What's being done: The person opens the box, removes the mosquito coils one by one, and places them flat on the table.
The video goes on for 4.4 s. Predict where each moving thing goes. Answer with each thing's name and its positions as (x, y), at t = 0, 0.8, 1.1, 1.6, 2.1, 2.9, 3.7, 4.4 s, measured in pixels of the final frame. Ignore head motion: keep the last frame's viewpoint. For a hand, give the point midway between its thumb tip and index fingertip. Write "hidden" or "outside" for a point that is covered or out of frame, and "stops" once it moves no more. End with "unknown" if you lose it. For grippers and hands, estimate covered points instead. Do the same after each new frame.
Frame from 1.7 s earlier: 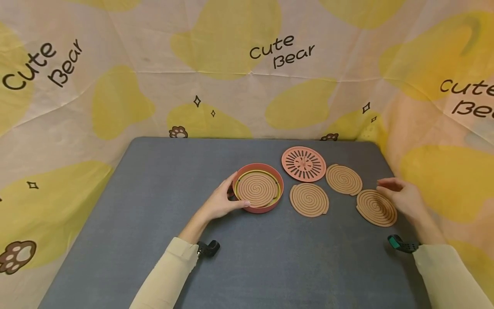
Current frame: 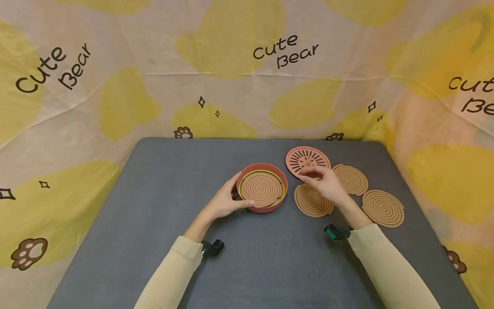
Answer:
left hand: (245, 187) (245, 187) (244, 187) (245, 179) (261, 176) (264, 178) (262, 174) (263, 174)
right hand: (299, 175) (281, 183) stops

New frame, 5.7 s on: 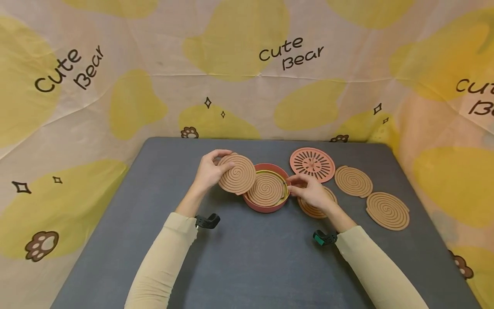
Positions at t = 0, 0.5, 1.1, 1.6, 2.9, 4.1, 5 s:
tan spiral mosquito coil: (236, 174) (220, 171) (209, 173) (208, 176) stops
left hand: (231, 158) (213, 157) (200, 160) (199, 166) (224, 168) (263, 170) (269, 177)

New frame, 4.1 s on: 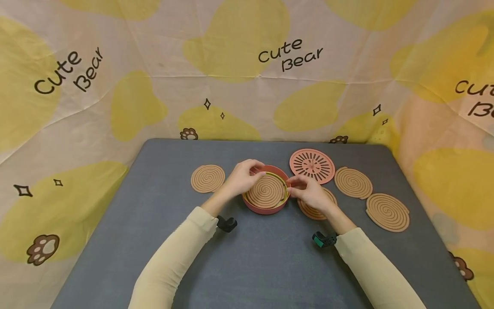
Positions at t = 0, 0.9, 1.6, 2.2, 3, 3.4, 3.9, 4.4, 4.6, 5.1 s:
tan spiral mosquito coil: (266, 191) (266, 192) (267, 191) (268, 191) (267, 191) (267, 186) (256, 178) (236, 176) (231, 174) (210, 172)
left hand: (262, 171) (268, 178) (267, 178) (269, 179) (269, 177) (267, 170) (254, 161) (232, 158) (226, 157) (203, 155)

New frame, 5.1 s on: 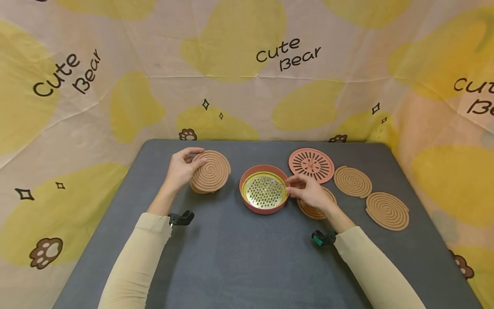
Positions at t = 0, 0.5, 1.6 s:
tan spiral mosquito coil: (209, 171) (188, 176) (169, 185)
left hand: (203, 155) (180, 161) (158, 174)

